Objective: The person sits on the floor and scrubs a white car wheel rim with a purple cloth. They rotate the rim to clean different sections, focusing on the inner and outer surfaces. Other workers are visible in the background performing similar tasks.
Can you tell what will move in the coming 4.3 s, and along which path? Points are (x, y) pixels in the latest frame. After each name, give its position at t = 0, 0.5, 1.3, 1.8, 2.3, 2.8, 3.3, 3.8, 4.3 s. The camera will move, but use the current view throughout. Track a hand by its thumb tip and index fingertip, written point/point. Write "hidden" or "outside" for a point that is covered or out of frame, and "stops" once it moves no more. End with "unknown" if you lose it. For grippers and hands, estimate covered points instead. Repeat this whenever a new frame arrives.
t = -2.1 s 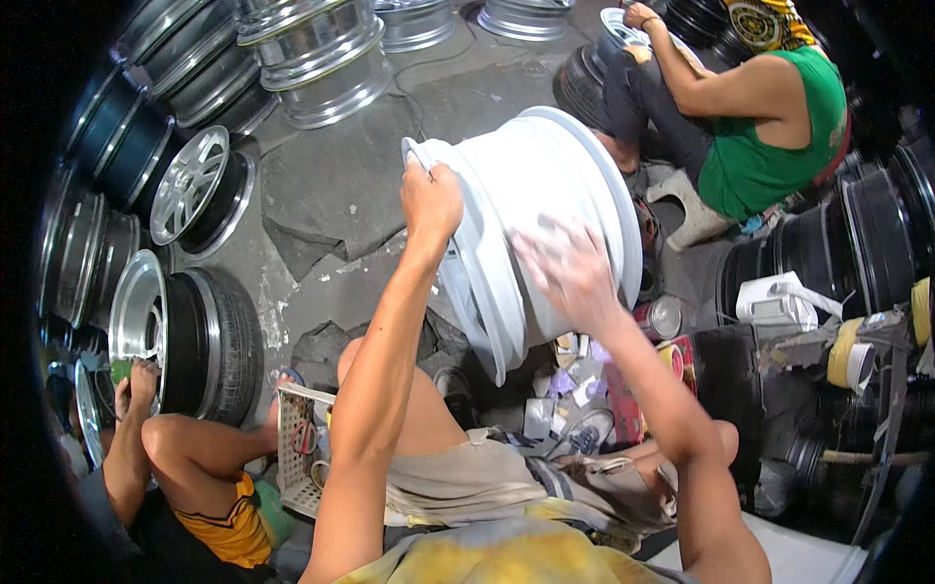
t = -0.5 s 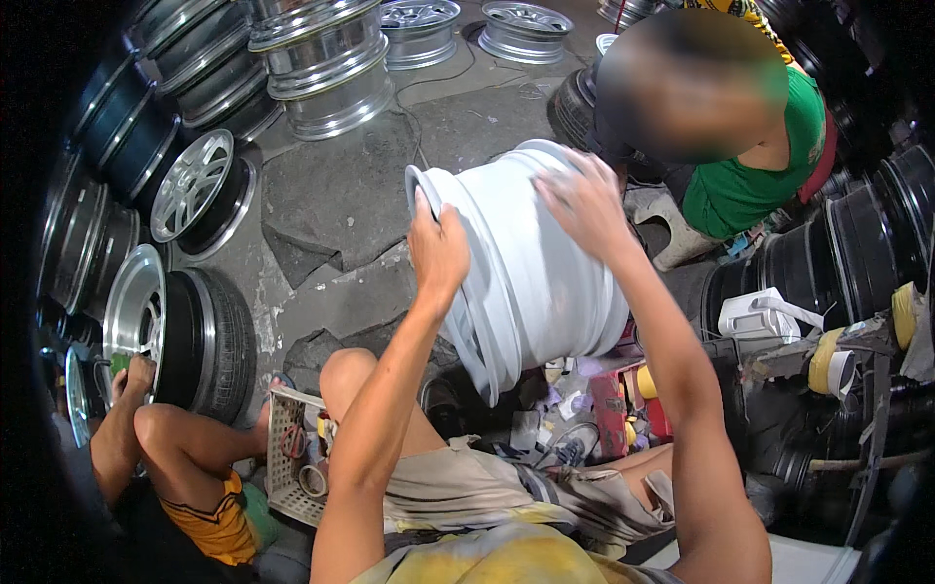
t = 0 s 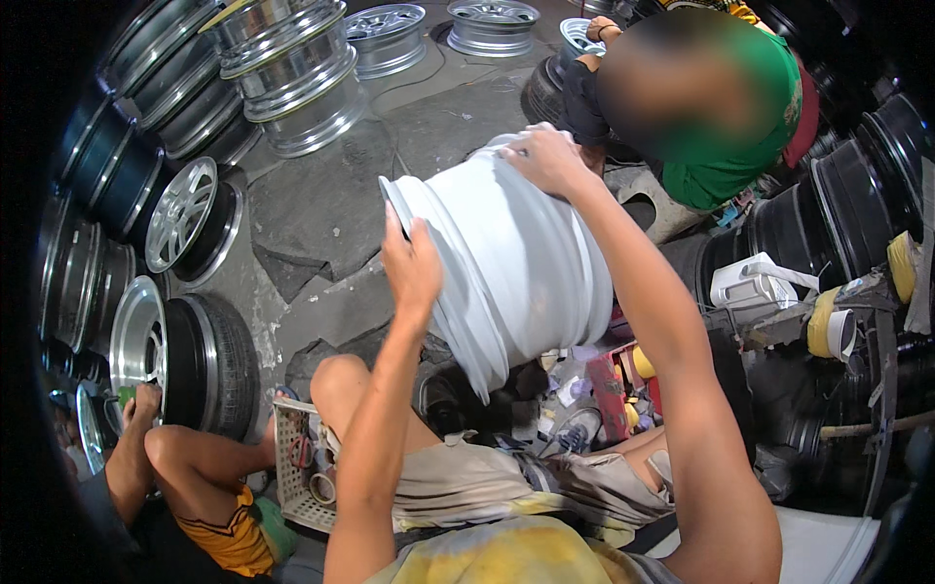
white wheel rim: (500, 263) (482, 239) (510, 268) (494, 266) (497, 254) (491, 259) (478, 237) (480, 241) (480, 245)
small gray sandpaper piece: hidden hidden hidden hidden (468, 263) (495, 293) (516, 317) (467, 264) (498, 335)
left hand: (413, 220)/(389, 198) (385, 172)/(385, 170) (435, 250)/(413, 227) (411, 223)/(391, 209) (396, 206)/(386, 192) (390, 204)/(388, 189) (372, 161)/(385, 172) (375, 167)/(384, 172) (376, 172)/(383, 172)
right hand: (506, 155)/(512, 156) (568, 265)/(567, 247) (517, 147)/(519, 146) (501, 197)/(499, 183) (472, 287)/(467, 272) (433, 187)/(442, 198) (526, 327)/(517, 324) (464, 264)/(462, 252) (490, 333)/(491, 325)

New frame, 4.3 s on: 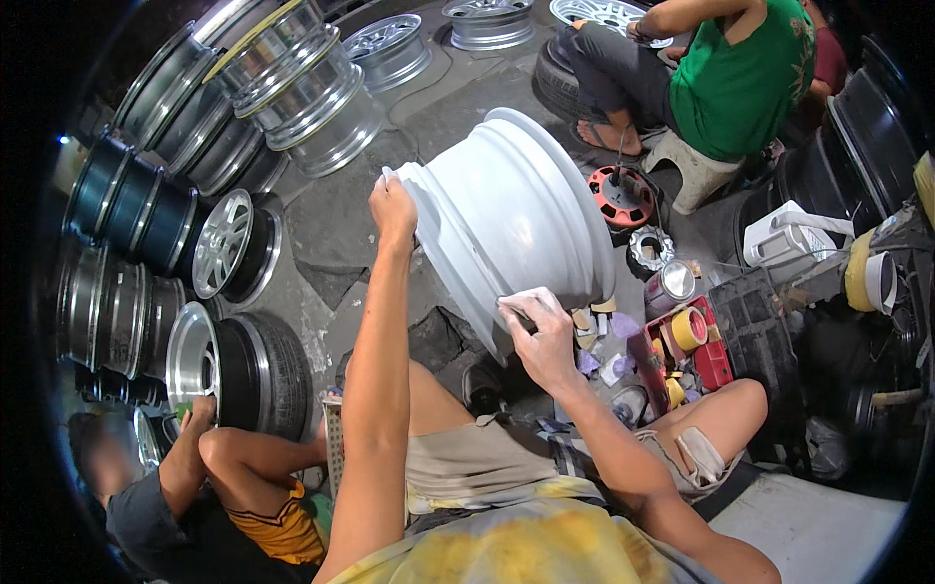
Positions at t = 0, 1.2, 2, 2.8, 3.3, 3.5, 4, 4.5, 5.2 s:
white wheel rim: (501, 228) (526, 255) (496, 224) (503, 232) (509, 231) (508, 232) (511, 233) (509, 240) (509, 224)
small gray sandpaper piece: (517, 312) hidden (516, 311) (507, 288) (543, 260) (519, 295) (515, 273) (524, 299) (558, 281)
left hand: (390, 174)/(398, 173) (444, 257)/(427, 232) (381, 172)/(395, 173) (389, 184)/(394, 177) (401, 186)/(402, 178) (396, 188)/(396, 180) (403, 194)/(399, 185) (404, 197)/(397, 187) (394, 163)/(399, 166)
right hand: (509, 311)/(509, 302) (432, 174)/(438, 167) (512, 313)/(512, 299) (499, 282)/(495, 277) (537, 259)/(532, 253) (511, 293)/(514, 285) (506, 270)/(516, 273) (514, 290)/(527, 293) (553, 280)/(552, 261)

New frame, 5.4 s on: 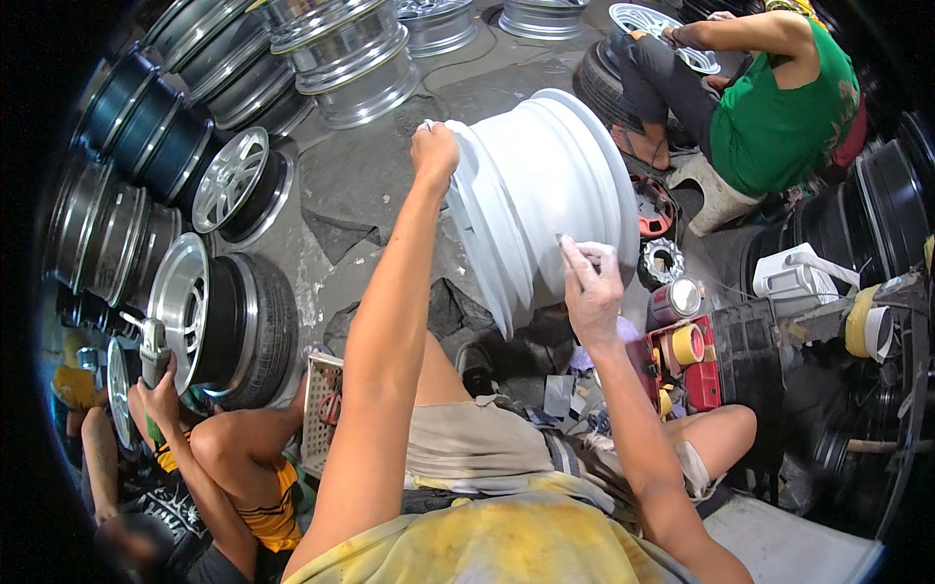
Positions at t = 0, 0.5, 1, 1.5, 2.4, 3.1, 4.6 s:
white wheel rim: (535, 207) (541, 213) (557, 231) (559, 236) (552, 244) (560, 237) (547, 211)
left hand: (434, 122)/(434, 128) (447, 134)/(440, 131) (470, 182)/(460, 163) (475, 204)/(461, 182) (531, 358)/(528, 353) (481, 212)/(487, 250) (466, 153)/(474, 185)
right hand: (570, 263)/(567, 238) (509, 167)/(502, 153) (478, 142)/(483, 152) (476, 168)/(474, 162) (543, 131)/(553, 137) (541, 145)/(553, 152) (612, 264)/(607, 241)

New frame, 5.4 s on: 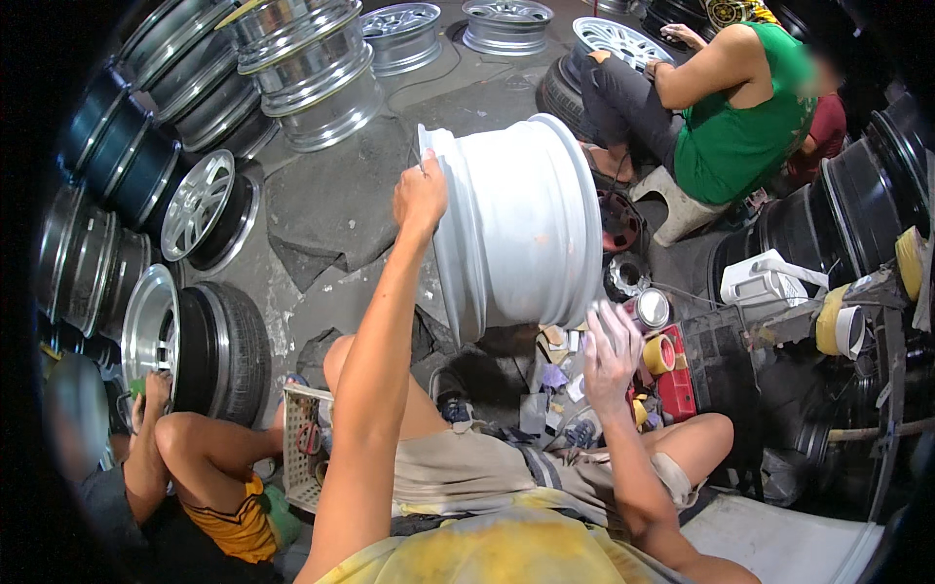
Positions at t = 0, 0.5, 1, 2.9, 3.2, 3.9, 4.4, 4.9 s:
left hand: (428, 149)/(431, 175) (420, 160)/(429, 188) (402, 170)/(430, 208) (405, 184)/(454, 192) (431, 172)/(436, 187) (465, 174)/(448, 181) (475, 177)/(437, 155) (529, 360)/(543, 312)
right hand: (592, 337)/(591, 316) (481, 222)/(476, 205) (463, 196)/(462, 192) (492, 361)/(487, 345) (522, 296)/(518, 283) (498, 245)/(505, 245) (561, 269)/(574, 264) (581, 276)/(576, 255)

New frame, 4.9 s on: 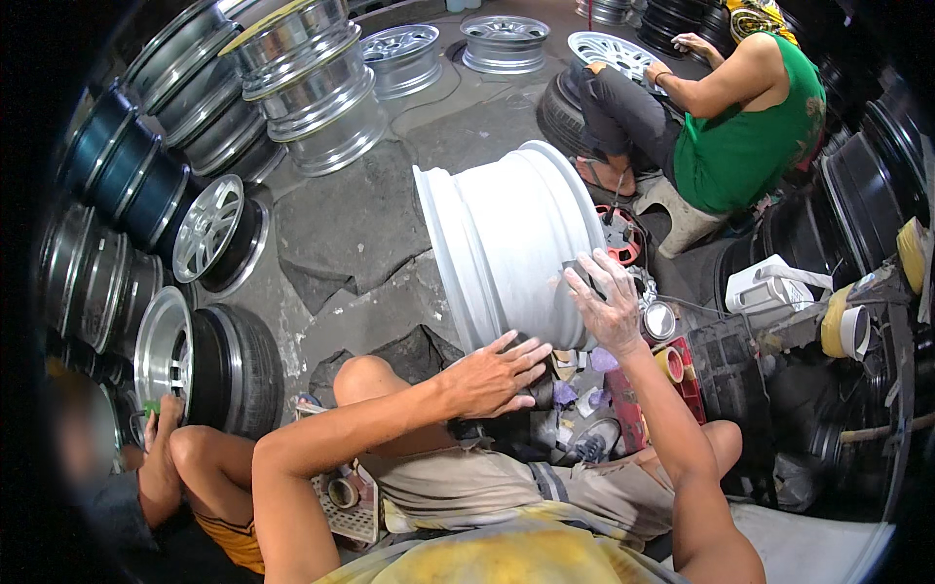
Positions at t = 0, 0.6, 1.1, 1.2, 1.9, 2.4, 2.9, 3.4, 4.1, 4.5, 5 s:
white wheel rim: (514, 255) (521, 265) (523, 268) (524, 268) (515, 259) (503, 247) (493, 248) (517, 260) (513, 256) stops
purple cloth: (564, 394) (564, 394) (564, 394) (564, 394) (564, 394) (564, 394) (564, 394) (582, 389) (648, 347) (628, 348) (587, 328)
left hand: (531, 378)/(543, 330) (526, 268)/(496, 177) (530, 293)/(493, 190) (529, 287)/(490, 188) (517, 247)/(478, 176) (462, 145)/(435, 125) (425, 177)/(426, 185) (445, 223)/(443, 217) (581, 406)/(571, 394) (552, 306)/(535, 251) (573, 371)/(564, 344)
right hand: (579, 292)/(572, 272) (527, 179)/(533, 178) (517, 187)/(520, 183) (511, 177)/(520, 177) (541, 164)/(544, 159) (576, 401)/(575, 399) (548, 407)/(556, 417) (572, 385)/(580, 390) (652, 348)/(650, 347) (640, 355)/(634, 343) (619, 346)/(613, 337)

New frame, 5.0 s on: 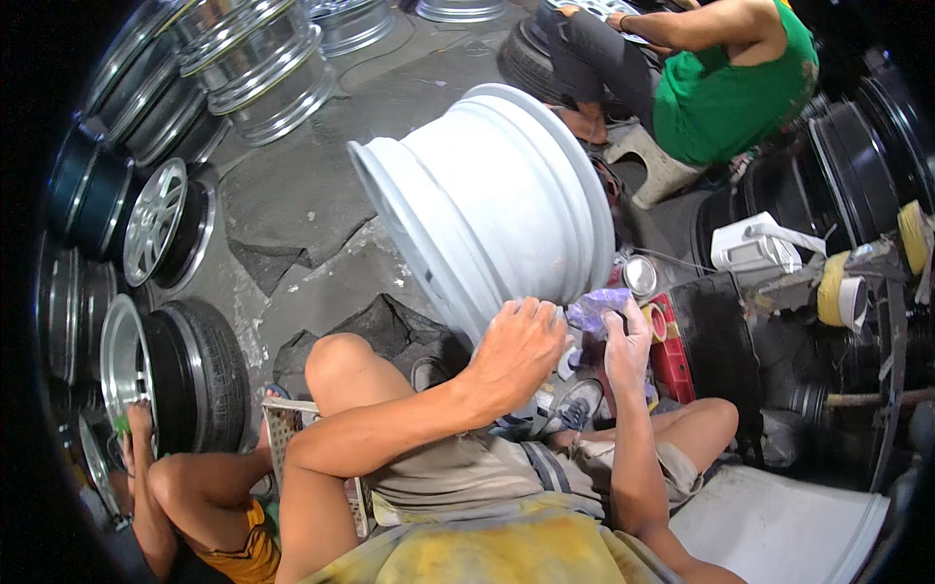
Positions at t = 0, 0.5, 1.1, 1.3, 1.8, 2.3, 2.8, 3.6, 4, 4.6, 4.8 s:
white wheel rim: (488, 207) (492, 207) (492, 207) (492, 207) (492, 207) (492, 207) (488, 226) (484, 225) (489, 227) stops
purple cloth: (598, 308) (646, 334) (684, 343) (688, 334) (677, 332) (708, 339) (685, 321) (574, 211) (574, 237) (549, 251) (563, 243)
left hand: (561, 343)/(550, 313) (574, 295)/(570, 305) (589, 314)/(588, 301) (588, 313)/(581, 313) (593, 315)/(591, 318) (576, 277)/(563, 275) (569, 103)/(543, 98) (567, 117)/(542, 122) (570, 124)/(547, 129) (576, 128)/(552, 132) (580, 132)/(554, 131)
right hand: (608, 312)/(601, 302) (608, 310)/(608, 307) (612, 312)/(610, 309) (614, 309)/(621, 298) (623, 310)/(624, 287) (635, 305)/(616, 304) (605, 300)/(601, 288) (539, 262)/(534, 223) (538, 279)/(538, 237) stops

